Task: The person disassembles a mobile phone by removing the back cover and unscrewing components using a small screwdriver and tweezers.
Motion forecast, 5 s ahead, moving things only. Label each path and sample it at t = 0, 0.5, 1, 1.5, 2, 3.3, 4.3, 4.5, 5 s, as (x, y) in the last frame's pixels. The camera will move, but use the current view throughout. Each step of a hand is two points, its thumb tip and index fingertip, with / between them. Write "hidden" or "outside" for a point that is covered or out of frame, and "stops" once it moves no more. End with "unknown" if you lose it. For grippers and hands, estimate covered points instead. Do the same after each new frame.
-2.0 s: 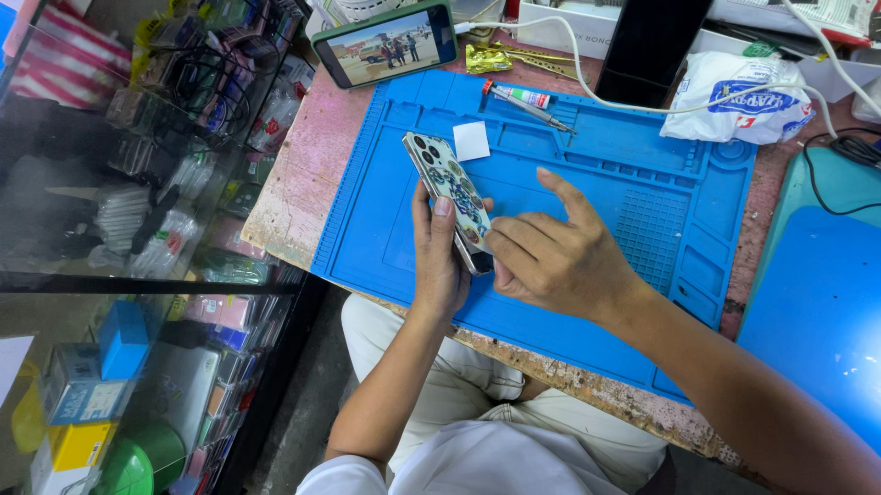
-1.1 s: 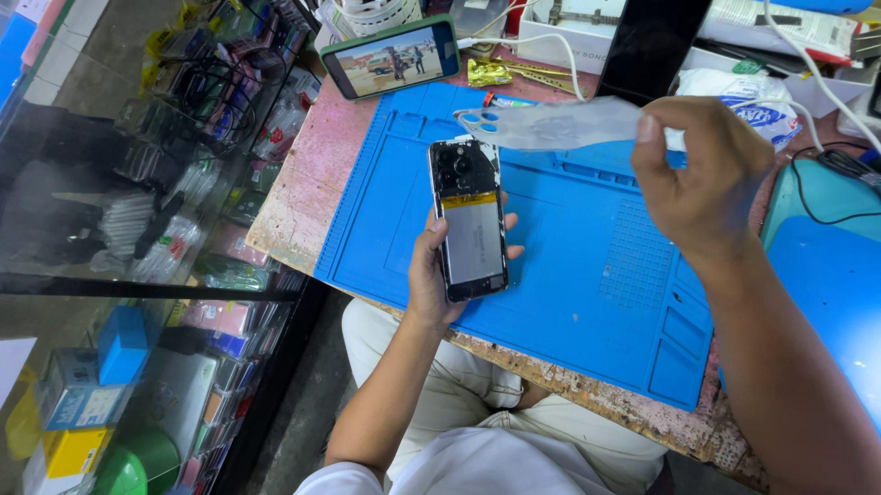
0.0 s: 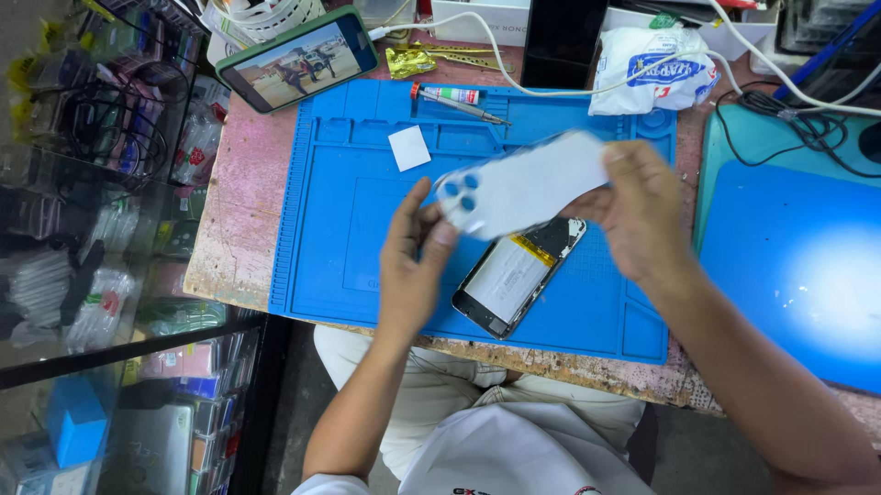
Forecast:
smartphone with exposed battery: (516, 269) (516, 269) (516, 269) (526, 269) (489, 237) (546, 275) (536, 286) stops
white phone back cover: (524, 186) (256, 190) (267, 192) stops
gold curved tweezers: (468, 60) (468, 60) (438, 61) (446, 110) (576, 144) (573, 236) (537, 232) stops
left hand: (451, 225)/(429, 182) (219, 212)/(213, 204) (235, 215)/(214, 210) (531, 298)/(489, 225) (500, 245)/(490, 218) (504, 290)/(493, 179) (510, 238)/(518, 216) (503, 242)/(516, 217) (502, 235)/(512, 217)
right hand: (613, 152)/(597, 152) (465, 127)/(455, 113) (464, 86)/(461, 51) (463, 134)/(470, 113) (575, 155)/(585, 141) (563, 244)/(564, 230) (564, 254)/(553, 235) (562, 255)/(552, 237) (556, 258)/(549, 241)

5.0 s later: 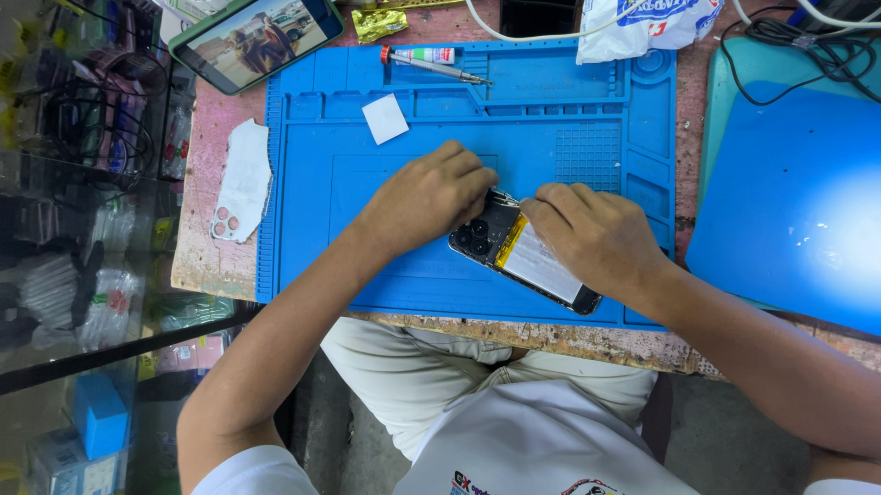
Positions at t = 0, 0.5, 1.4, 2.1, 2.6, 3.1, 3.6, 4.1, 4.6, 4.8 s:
smartphone with exposed battery: (524, 253) (526, 248) (523, 237) (539, 211) (512, 224) (507, 205) (513, 216) (525, 219) (521, 222) (513, 229)
gold curved tweezers: (511, 201) (517, 200) (579, 179) (579, 179) (597, 190) (582, 163) (582, 99) (576, 104) (568, 115) (568, 116)
small translucent cover fragment: (494, 195) (421, 130) (282, 189) stops
left hand: (480, 204)/(488, 184) (408, 136)/(420, 124) (467, 261)/(475, 161) (494, 252)/(459, 182) (490, 216)/(508, 168) (479, 270)/(475, 169) (477, 266)/(483, 173) (487, 268)/(486, 178) (483, 272)/(484, 186) (465, 250)/(445, 179)
right hand: (538, 225)/(529, 207) (532, 215)/(538, 201) (523, 300)/(546, 204) (523, 266)/(563, 170) (590, 191)/(605, 162) (599, 175)/(614, 163) (606, 131)/(622, 107) (614, 121)/(627, 117) (604, 128)/(622, 124) (603, 131)/(617, 122)

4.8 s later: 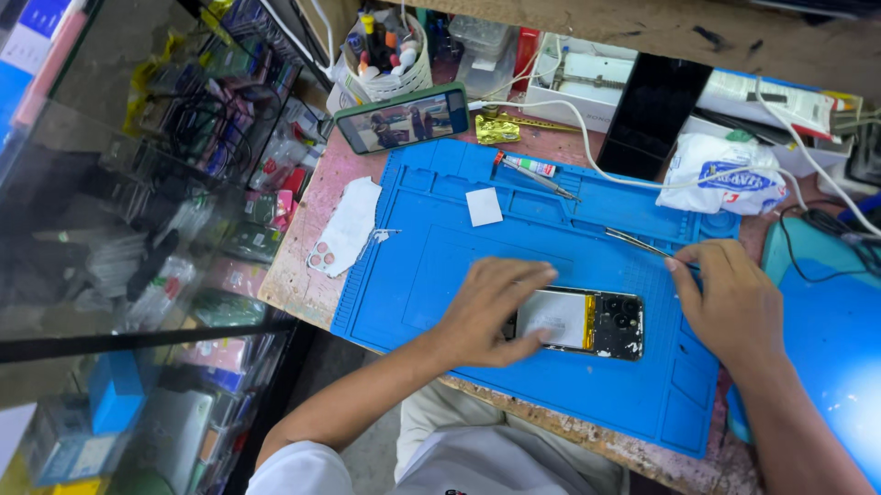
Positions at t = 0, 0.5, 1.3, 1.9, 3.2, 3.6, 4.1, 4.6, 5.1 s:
gold curved tweezers: (643, 245) (654, 234) (676, 232) (648, 222) (690, 238) stops
small red-capped screwdriver: (537, 177) (537, 177) (555, 178) (548, 218) (678, 271) (676, 280) (675, 286) (670, 288) (665, 289)
left hand: (543, 331)/(547, 268) (313, 83)/(314, 60) (512, 184)/(515, 172) (506, 195)/(506, 196) (523, 362)/(505, 264) (521, 360)/(501, 263) stops
right hand: (672, 264)/(685, 260) (677, 268)/(691, 262) (679, 267)/(691, 254) (648, 239)/(650, 234) (666, 277)/(707, 219) (659, 285)/(687, 253) (657, 293)/(686, 262) (654, 291)/(676, 267) (651, 294)/(669, 257)

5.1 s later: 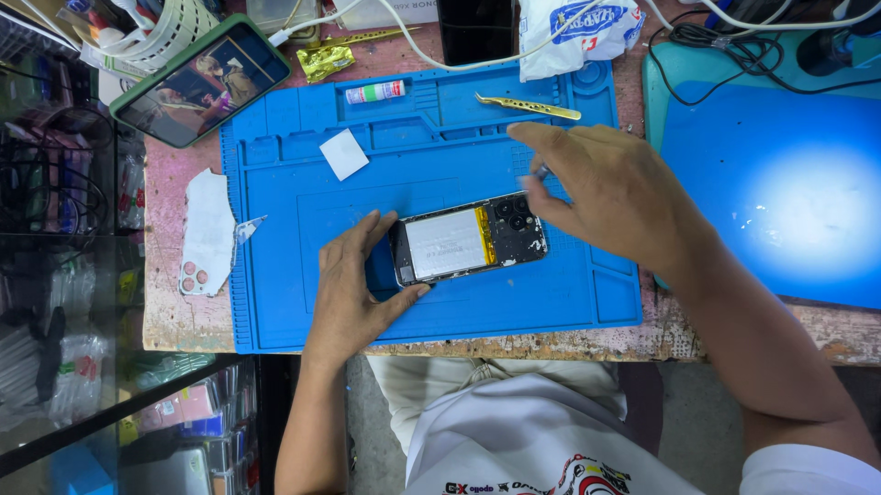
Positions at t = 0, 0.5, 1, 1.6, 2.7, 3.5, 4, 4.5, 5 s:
small red-capped screwdriver: (538, 170) (543, 170) (548, 174) (547, 173) (550, 173) (530, 173) (534, 164) (521, 183) (483, 190)
left hand: (426, 292)/(371, 210) (429, 299)/(387, 226) (430, 299)/(387, 228) (429, 297)/(385, 224) (429, 297)/(387, 224) (465, 232)/(460, 214) (382, 249)/(370, 242) (422, 297)/(382, 230) (422, 297)/(378, 220)
right hand: (524, 183)/(527, 134) (529, 179)/(532, 148) (527, 182)/(525, 141) (529, 175)/(530, 138) (535, 179)/(540, 141) (527, 172)/(543, 135) (526, 170)/(547, 134) (512, 188)/(522, 161) (479, 202)/(470, 168)

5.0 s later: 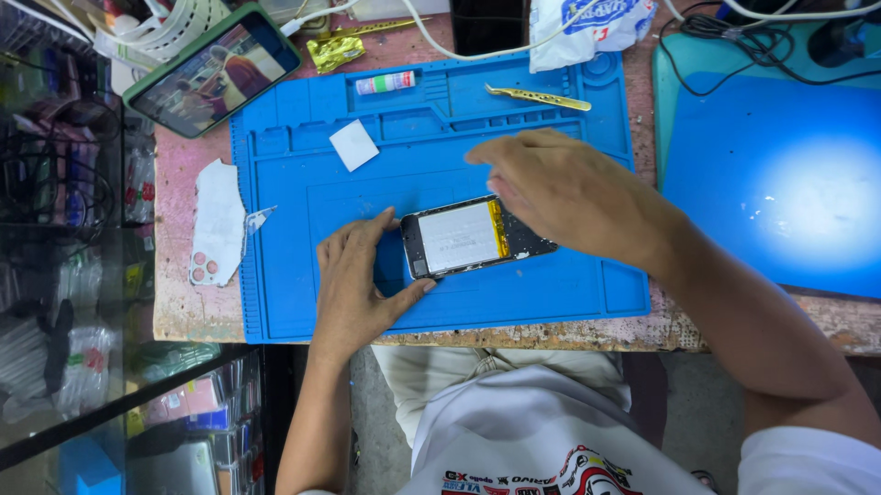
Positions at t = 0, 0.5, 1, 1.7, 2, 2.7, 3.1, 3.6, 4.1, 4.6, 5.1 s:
small red-capped screwdriver: (493, 179) (507, 170) (508, 176) (507, 183) (525, 166) (575, 103) (559, 155) (525, 192) (501, 209) (512, 197) (503, 199)
left hand: (430, 288)/(387, 211) (431, 292)/(384, 207) (429, 288)/(381, 206) (428, 291)/(382, 210) (435, 287)/(395, 210) (395, 206)/(389, 206) (314, 163)/(303, 142) (436, 286)/(397, 208) (436, 289)/(392, 213) stops
right hand: (488, 191)/(480, 156) (494, 180)/(495, 148) (493, 180)/(494, 147) (504, 180)/(504, 149) (512, 174)/(528, 137) (556, 112)/(598, 76) (542, 157)/(568, 125) (511, 193)/(529, 176) (500, 213)/(513, 198) (492, 211)/(500, 168) (493, 198)/(502, 175)

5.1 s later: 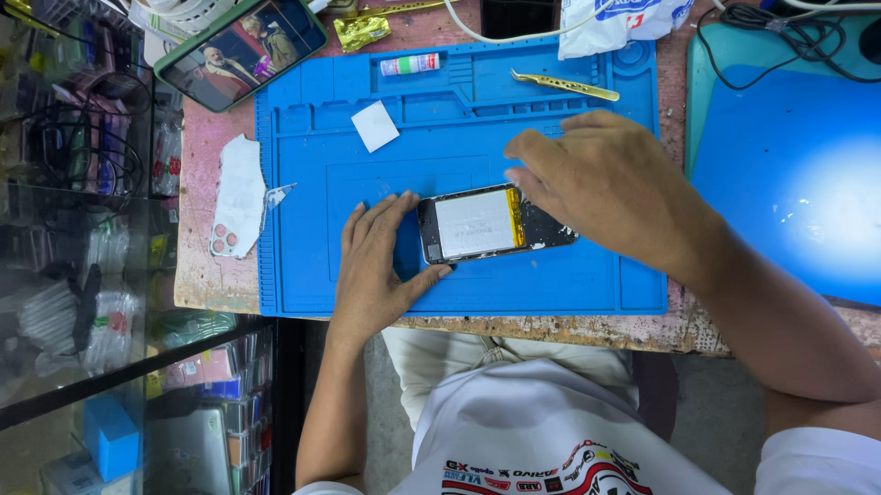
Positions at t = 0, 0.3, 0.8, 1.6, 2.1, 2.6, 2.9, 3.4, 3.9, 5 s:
small red-capped screwdriver: (523, 184) (524, 183) (525, 182) (530, 180) (565, 160) (563, 170) (558, 172) (562, 168) (567, 171) (576, 132)
left hand: (449, 273)/(407, 195) (448, 269)/(407, 195) (450, 269)/(408, 193) (473, 256)/(442, 193) (383, 153)/(369, 164) (282, 136)/(276, 132) (291, 128)/(285, 135) (274, 116)/(273, 107) (286, 126)/(278, 133) (289, 123)/(279, 122)
right hand: (514, 183)/(524, 159) (521, 190)/(510, 164) (530, 188)/(511, 155) (524, 192)/(538, 159) (546, 163)/(574, 130) (550, 178)/(565, 151) (545, 181)/(562, 154) (547, 180)/(567, 155) (553, 179)/(575, 152) (570, 124)/(594, 92)

